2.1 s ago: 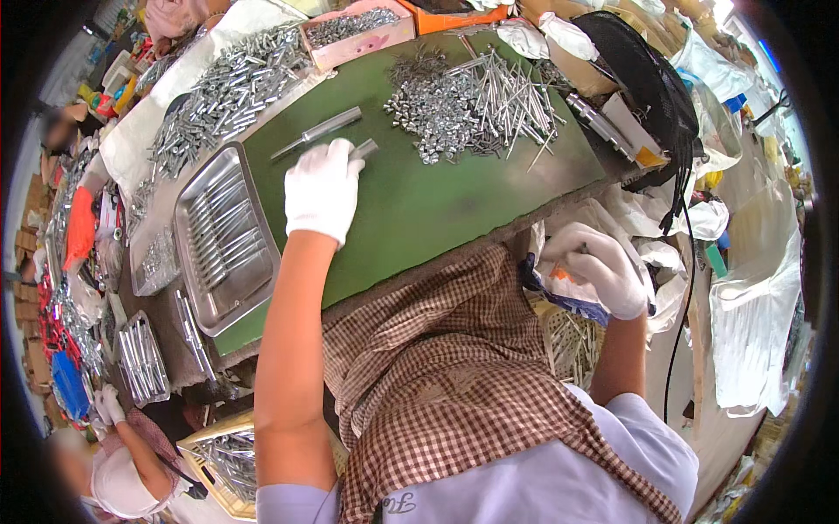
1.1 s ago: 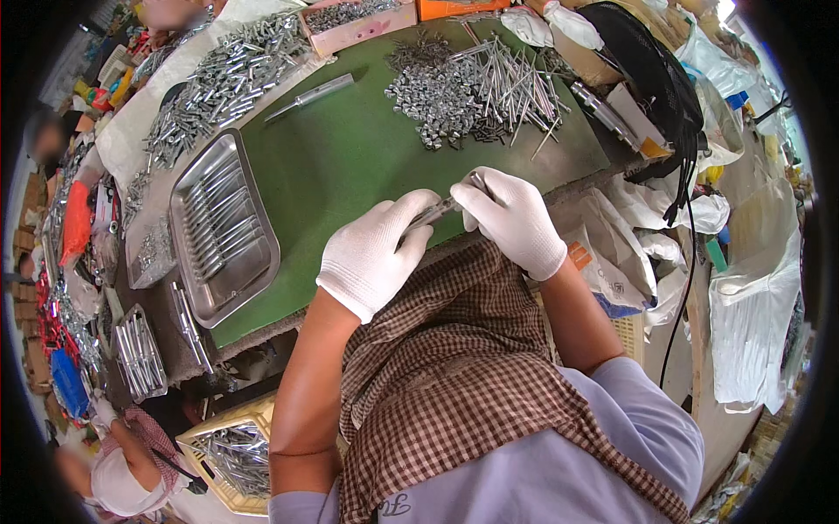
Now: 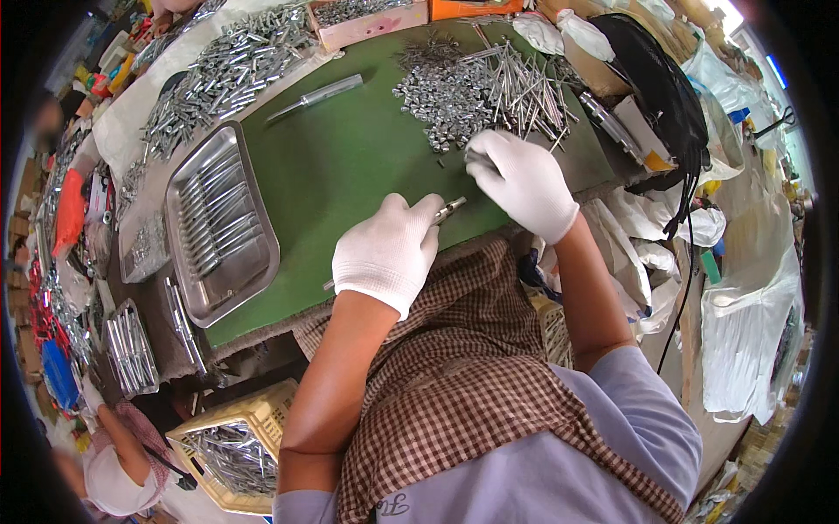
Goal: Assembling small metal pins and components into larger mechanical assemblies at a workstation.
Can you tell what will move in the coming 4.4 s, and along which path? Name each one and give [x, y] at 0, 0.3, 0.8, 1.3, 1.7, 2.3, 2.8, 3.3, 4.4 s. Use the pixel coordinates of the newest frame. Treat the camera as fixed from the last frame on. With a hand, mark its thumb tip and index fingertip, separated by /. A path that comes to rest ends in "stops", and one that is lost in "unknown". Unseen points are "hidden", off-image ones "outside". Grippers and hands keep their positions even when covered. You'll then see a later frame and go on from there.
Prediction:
steel tube assembly with plunger rod: [417, 229] [416, 228] [420, 226] [419, 228] [414, 228] [412, 228] [409, 233] [495, 227] hidden
steel tube assembly with thin stem: [319, 96] [319, 96] [319, 96] [319, 96] [319, 96] [319, 96] [319, 96] [319, 96] [437, 215]
small flat metal hand tool: [480, 159] [463, 196] [465, 146] [475, 134] [483, 197] [476, 189] [483, 173] hidden [463, 188]
left hand: [426, 229]/[427, 216] [426, 229]/[427, 212] [427, 229]/[428, 214] [428, 229]/[428, 215] [430, 229]/[429, 212] [435, 228]/[435, 205] [436, 230]/[428, 215] [505, 239]/[492, 183] [433, 237]/[431, 198]
right hand: [477, 165]/[477, 152] [456, 206]/[459, 194] [459, 152]/[469, 148] [466, 144]/[473, 136] [468, 208]/[464, 196] [464, 206]/[457, 183] [492, 136]/[471, 182] [508, 209]/[500, 204] [461, 199]/[454, 210]

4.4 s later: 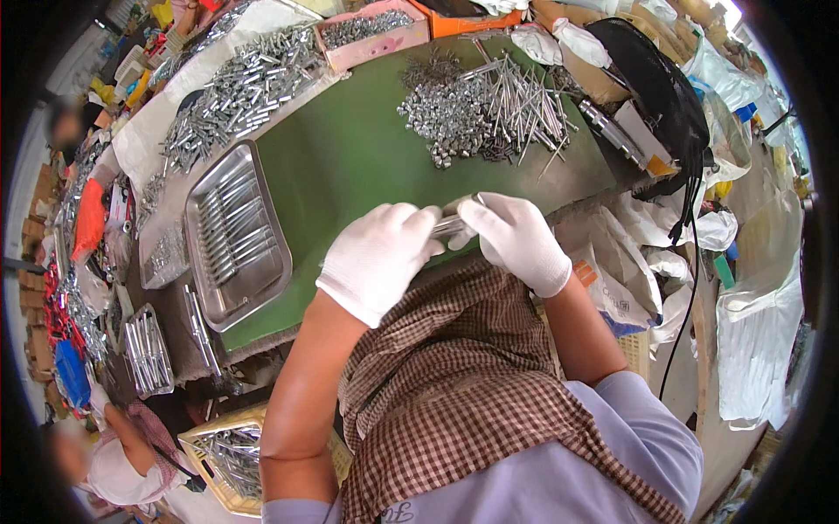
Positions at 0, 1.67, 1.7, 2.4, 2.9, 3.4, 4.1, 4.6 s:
steel tube assembly with thin stem: [440, 228] [421, 251] stops
small flat metal hand tool: [464, 202] [489, 222] [488, 221] [483, 211] [484, 128] [467, 221] [482, 199] [466, 185]
left hand: [436, 249]/[433, 212] [420, 269]/[419, 233] [419, 268]/[420, 231] [417, 254]/[424, 230] [427, 248]/[431, 233] [432, 244]/[429, 230] stops
right hand: [461, 213]/[457, 223] [463, 235]/[464, 235] [463, 234]/[464, 232] [462, 229]/[461, 218] [486, 128]/[492, 127] [460, 222]/[457, 213] [467, 199]/[466, 194] [477, 183]/[480, 175]

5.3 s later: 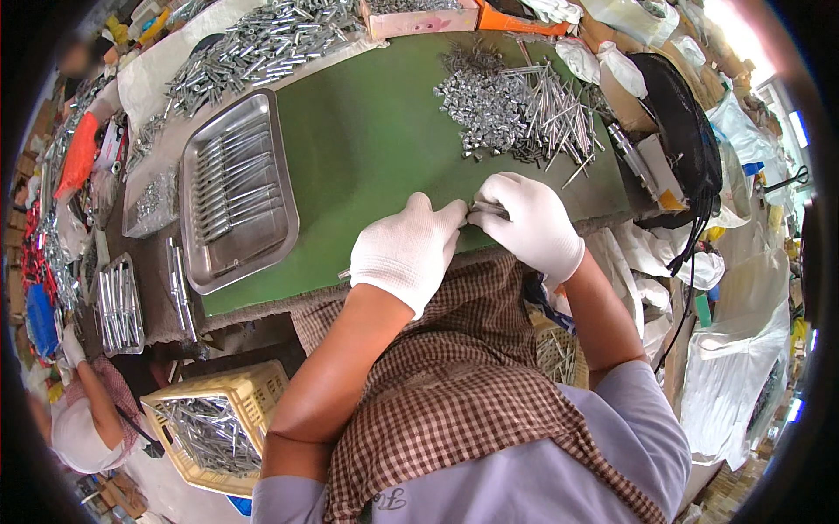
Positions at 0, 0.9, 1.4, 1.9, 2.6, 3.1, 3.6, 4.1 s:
steel tube assembly with thin stem: [430, 236] [433, 226] [434, 228] [429, 218] [426, 226] stops
small flat metal hand tool: [489, 208] [498, 190] [519, 189] [514, 164] [490, 203] [517, 169] [516, 177] [495, 196]
left hand: [451, 232]/[447, 217] [446, 228]/[459, 201] [446, 234]/[455, 212] [452, 210]/[436, 201] [445, 229]/[444, 211] stops
right hand: [480, 215]/[487, 204] [478, 206]/[489, 190] [542, 155]/[514, 190] [521, 138]/[500, 158] [478, 212]/[480, 205] [530, 135]/[510, 181] [535, 141]/[508, 189] [481, 193]/[479, 185]

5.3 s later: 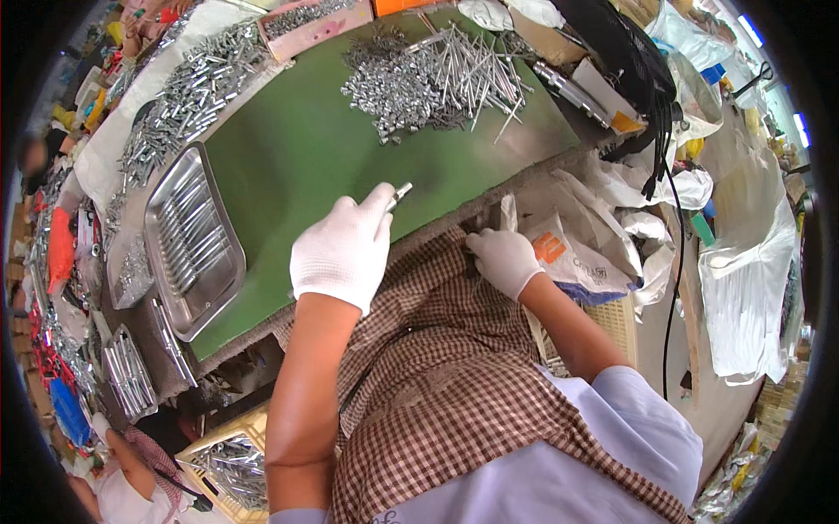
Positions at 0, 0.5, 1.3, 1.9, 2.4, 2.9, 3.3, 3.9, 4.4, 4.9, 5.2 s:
steel tube assembly with thin stem: [370, 220] [371, 223] [315, 346] [334, 362] [353, 373] [357, 323] [379, 254] [396, 224] [394, 212] [378, 170] [421, 115]
thin plunger rod with cylindrical end: [402, 191] [403, 190] [324, 323] [342, 346] [362, 357] [373, 303] [404, 220] [411, 183] [410, 172] [469, 58] [434, 70]
small flat metal hand tool: hidden [494, 202] [434, 255] [402, 282] [414, 344] [432, 164] [439, 197] [449, 151] [437, 137] [548, 60] [501, 116]
left hand: [385, 219]/[381, 202] [384, 217]/[380, 200] [320, 353]/[308, 331] [337, 371]/[328, 350] [356, 381]/[349, 362] [353, 335]/[349, 310] [384, 262]/[378, 229] [402, 234]/[391, 201] [397, 221]/[388, 190] [407, 160]/[392, 139] [449, 104]/[441, 107]
right hand: [482, 252]/[479, 246] [478, 208]/[471, 191] [414, 323]/[409, 326] [414, 281]/[402, 282] [425, 347]/[420, 340] [415, 181]/[411, 157] [408, 219]/[404, 213] [427, 170]/[412, 170] [413, 153]/[408, 159] [522, 56]/[518, 62] [467, 120]/[474, 122]

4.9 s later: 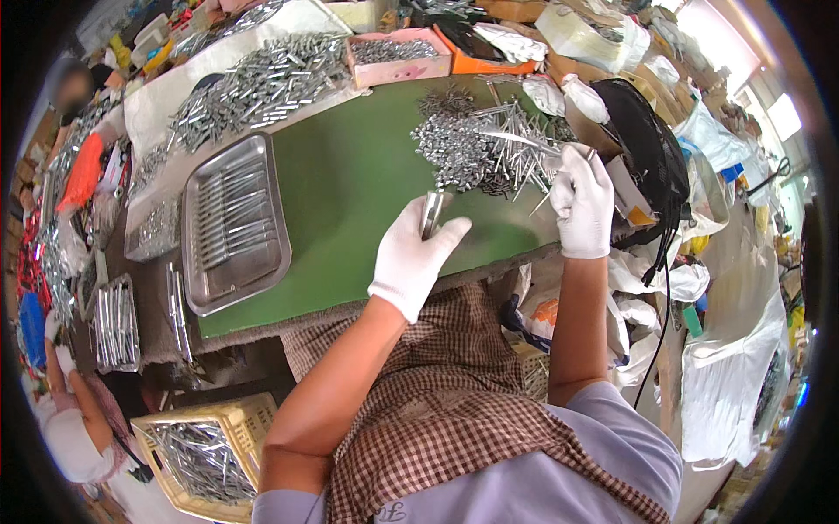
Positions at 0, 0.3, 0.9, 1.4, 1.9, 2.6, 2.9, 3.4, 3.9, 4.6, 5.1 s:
steel tube assembly with thin stem: [430, 217] [474, 179] [464, 174] [468, 178] [467, 182] [477, 195] [460, 188] [456, 197] [360, 345] [324, 364] [320, 338]
thin plunger rod with cylindrical end: [527, 141] [493, 143] [486, 142] [495, 146] [497, 150] hidden hidden hidden hidden hidden hidden
thin plunger rod with cylindrical end: hidden hidden hidden hidden hidden hidden hidden hidden [222, 267] [231, 259] [308, 289]
small flat metal hand tool: [589, 157] [538, 196] [520, 157] [561, 142] [522, 160] [513, 166] [492, 179] [447, 208] [386, 248] [240, 246] [378, 251]
left hand: [458, 216]/[447, 194] [499, 176]/[491, 176] [479, 163]/[487, 166] [483, 166]/[487, 168] [486, 169]/[486, 170] [497, 176]/[491, 172] [480, 162]/[482, 162] [467, 150]/[481, 160] [373, 349]/[372, 324] [336, 368]/[325, 348] [330, 346]/[319, 320]
right hand: [570, 150]/[564, 154] [510, 192]/[515, 196] [528, 161]/[529, 158] [549, 145]/[548, 138] [511, 163]/[512, 153] [498, 162]/[499, 162] [535, 253]/[530, 252] [614, 321]/[616, 317] [363, 252]/[358, 243] [241, 257]/[248, 241] [343, 267]/[335, 246]

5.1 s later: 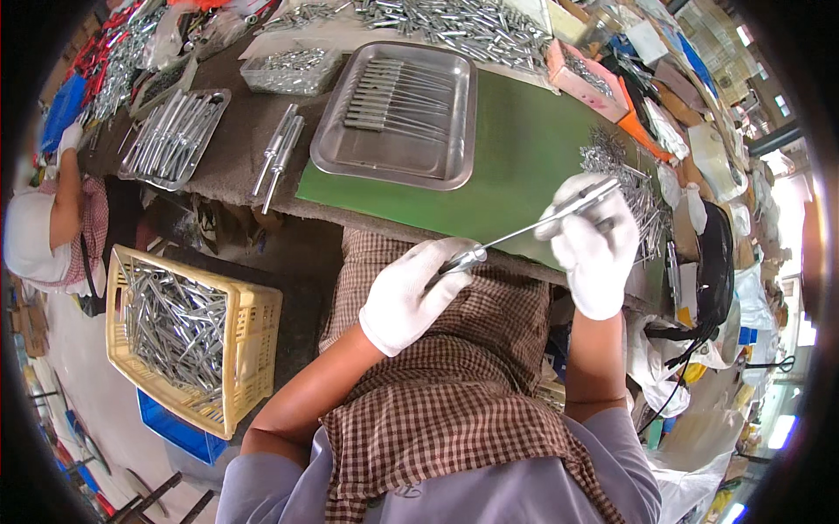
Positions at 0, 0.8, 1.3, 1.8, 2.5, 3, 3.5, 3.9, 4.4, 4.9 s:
steel tube assembly with thin stem: [458, 263] [487, 271] [500, 265] [514, 253] [536, 235] stops
thin plunger rod with cylindrical end: [556, 215] [534, 254] [535, 254] [550, 246] [575, 236] [570, 235] [576, 238] stops
small flat metal hand tool: [602, 224] [550, 265] [570, 251] [572, 244] [600, 182] [579, 245] [593, 208] [581, 226] [586, 239] [599, 241]
left hand: [466, 276]/[464, 247] [493, 280]/[502, 227] [489, 275]/[509, 246] [509, 266]/[524, 239] [541, 240]/[545, 234] [544, 240]/[548, 231] stops
right hand: [565, 217]/[559, 197] [523, 269]/[515, 252] [542, 252]/[535, 247] [549, 246]/[541, 247] [601, 184]/[603, 181] [567, 249]/[571, 240] [588, 205]/[597, 207] [581, 226]/[580, 220] [578, 244]/[583, 231] [583, 240]/[586, 220]

